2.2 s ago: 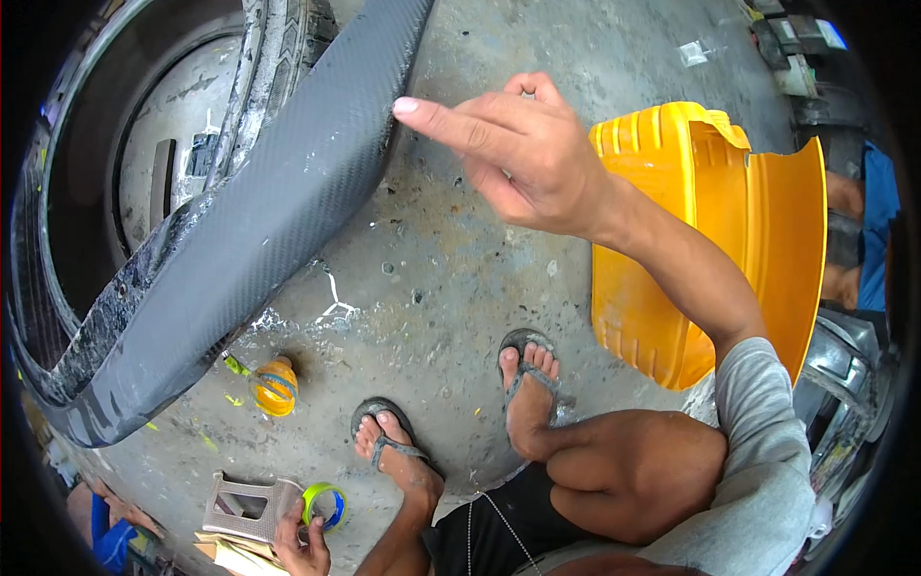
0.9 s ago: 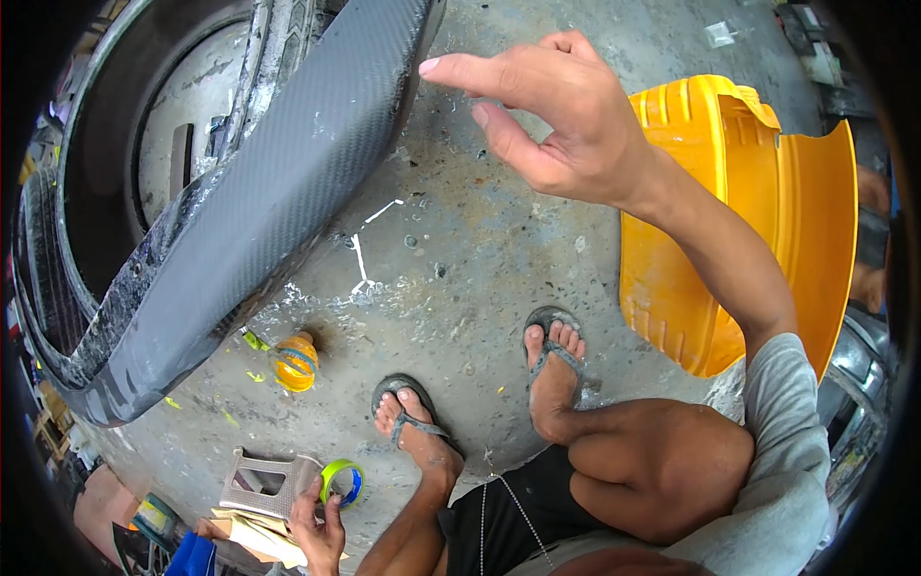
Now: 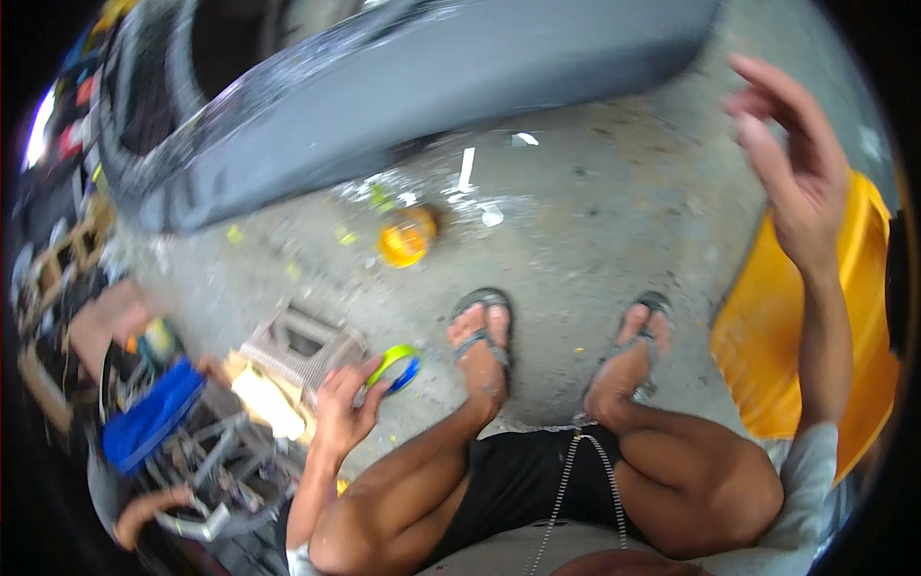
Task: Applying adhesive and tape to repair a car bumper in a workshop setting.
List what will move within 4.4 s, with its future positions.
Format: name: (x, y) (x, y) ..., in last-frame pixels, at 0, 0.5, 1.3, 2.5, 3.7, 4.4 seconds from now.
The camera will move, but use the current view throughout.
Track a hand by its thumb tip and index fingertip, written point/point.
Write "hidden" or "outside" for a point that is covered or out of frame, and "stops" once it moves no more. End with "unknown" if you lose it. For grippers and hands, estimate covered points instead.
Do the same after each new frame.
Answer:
green tape roll with blue core: (394, 370) (532, 362) (325, 370) (285, 412) stops
green-handled metal spatula: (387, 212) (387, 212) (387, 212) hidden (440, 204) (449, 191)
left hand: (384, 385)/(378, 360) (504, 379)/(496, 321) (339, 381)/(324, 350) (299, 413)/(288, 411) (423, 255)/(381, 209) (429, 253)/(385, 203)
right hand: (748, 119)/(734, 63) (561, 329)/(535, 284) (452, 229)/(405, 206) (388, 237)/(339, 250) (465, 194)/(459, 171) (461, 169)/(475, 168)

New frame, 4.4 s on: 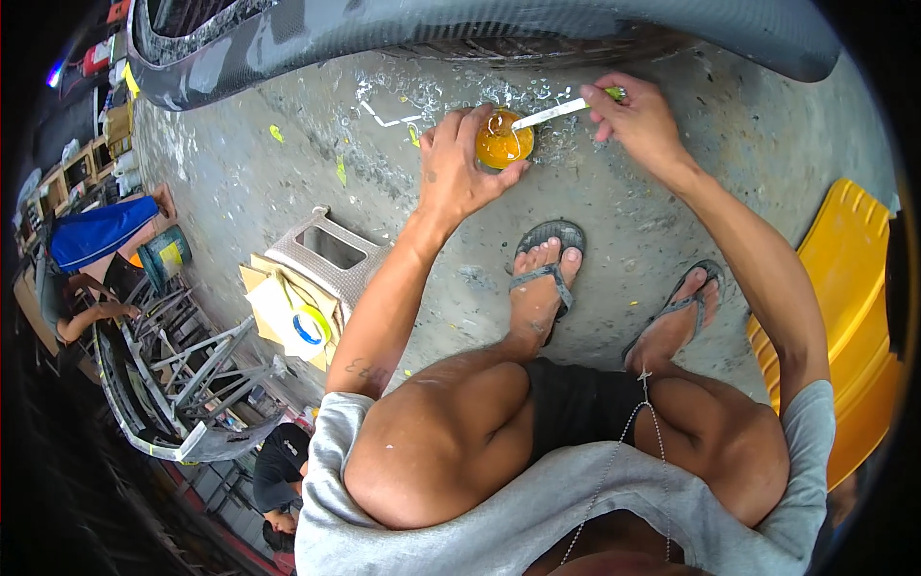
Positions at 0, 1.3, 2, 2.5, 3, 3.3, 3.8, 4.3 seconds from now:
small yellow adhesive cup: (504, 138) (525, 140) (524, 163) (494, 130) (504, 100) (505, 100) (506, 94) (533, 88)
green-handled metal spatula: (567, 108) (748, 146) (863, 188) (837, 160) (836, 162) (836, 163) (842, 167) hidden
left hand: (522, 167)/(488, 106) (501, 174)/(472, 107) (482, 167)/(481, 130) (457, 119)/(460, 117) (465, 101)/(470, 105) (470, 109)/(458, 100) (476, 104)/(456, 90) (366, 133)/(358, 112)
right hand: (582, 91)/(588, 97) (771, 168)/(763, 154) (856, 188)/(860, 166) (847, 198)/(848, 175) unknown

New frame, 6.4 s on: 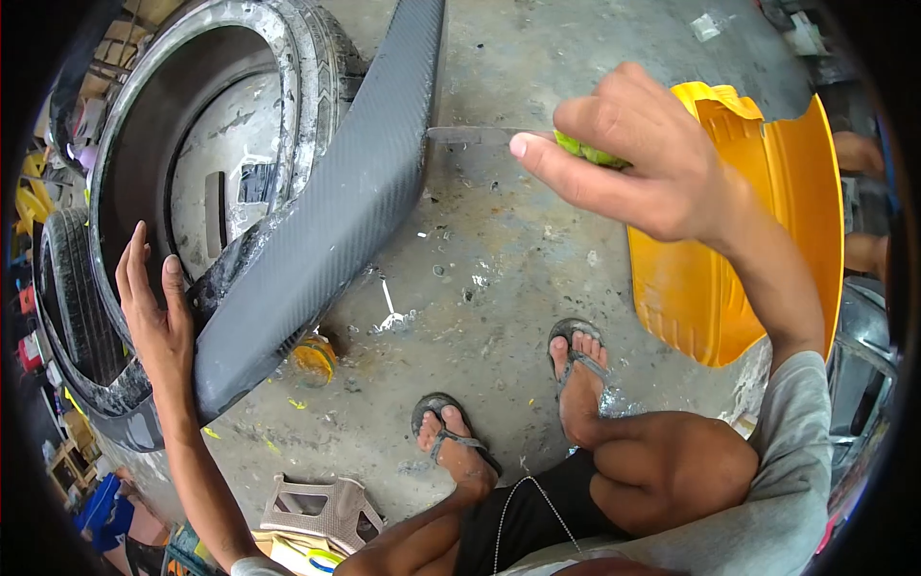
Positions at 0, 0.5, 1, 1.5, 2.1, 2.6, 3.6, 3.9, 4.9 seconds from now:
green-handled metal spatula: (530, 141) (547, 140) (540, 133) (541, 131) (541, 129) (535, 114) (531, 151) (527, 147) (548, 124)
right hand: (578, 150)/(531, 136) (579, 157)/(563, 135) (568, 161)/(541, 131) (584, 154)/(541, 132) (598, 146)/(543, 133) (581, 131)/(539, 121) (578, 176)/(541, 150) (578, 173)/(534, 146) (586, 139)/(539, 128)

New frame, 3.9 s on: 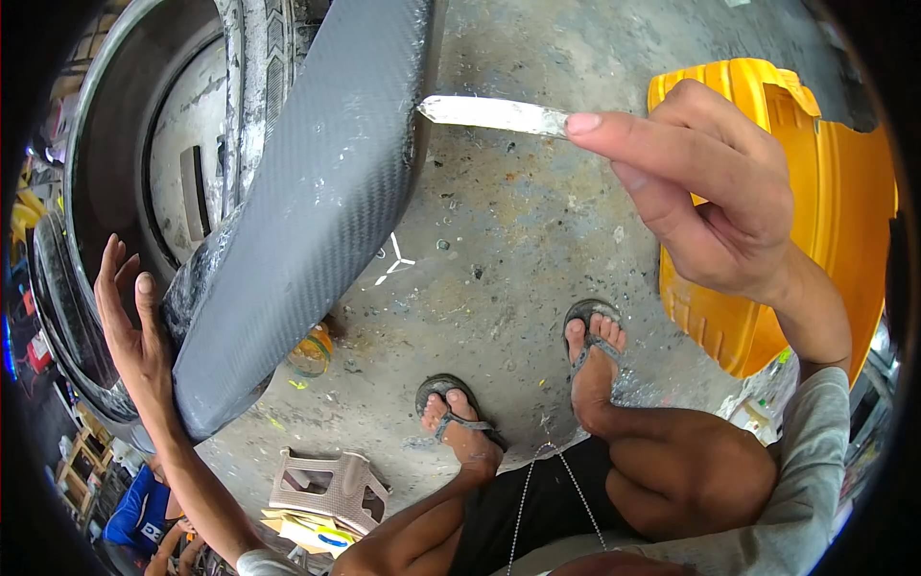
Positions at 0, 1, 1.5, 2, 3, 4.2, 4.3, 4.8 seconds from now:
green-handled metal spatula: (567, 125) (603, 96) (578, 84) (562, 89) (565, 78) (578, 88) (578, 87) (543, 107)
right hand: (634, 168)/(581, 129) (662, 131)/(586, 99) (658, 146)/(620, 97) (680, 143)/(631, 100) (689, 156)/(592, 109) (624, 107)/(595, 73) (621, 103)/(593, 68) (613, 106)/(583, 70)

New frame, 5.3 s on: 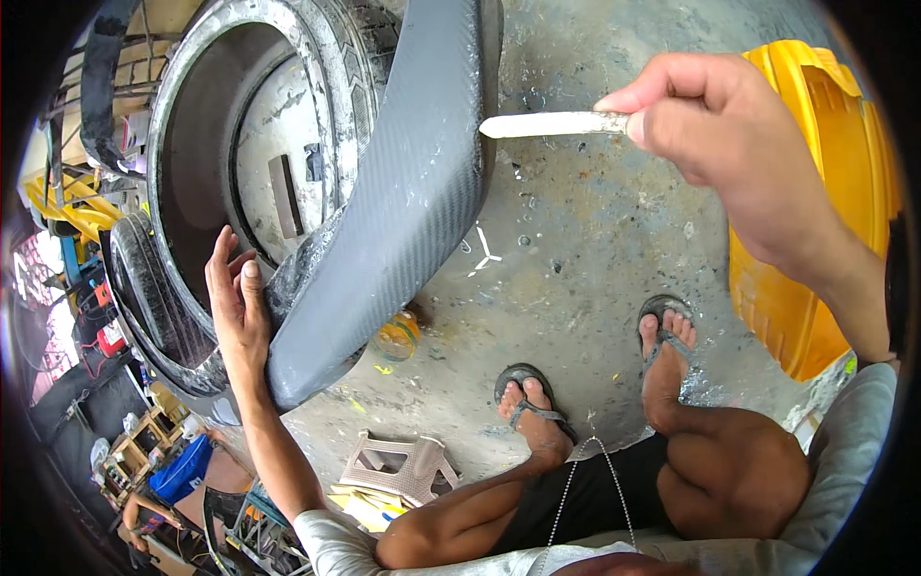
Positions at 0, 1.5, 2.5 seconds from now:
green-handled metal spatula: (604, 122) (583, 91) (577, 79)
right hand: (641, 128)/(613, 124) (683, 102)/(641, 96) (752, 134)/(745, 124)

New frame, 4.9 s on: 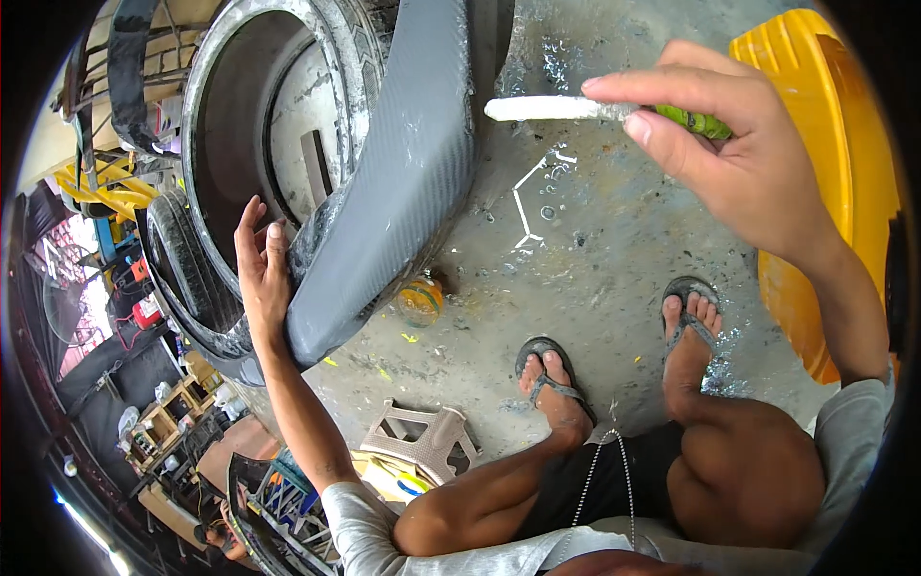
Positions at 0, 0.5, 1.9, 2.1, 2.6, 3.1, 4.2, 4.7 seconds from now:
green-handled metal spatula: (610, 109) (536, 56) (525, 33) (477, 60) (515, 44) (499, 65) (518, 55) (474, 107)
right hand: (645, 127)/(604, 91) (622, 39)/(559, 37) outside/(547, 9) (553, 2)/(545, 39) (539, 53)/(538, 65) (695, 12)/(695, 15) (639, 68)/(627, 74) (550, 145)/(530, 157)

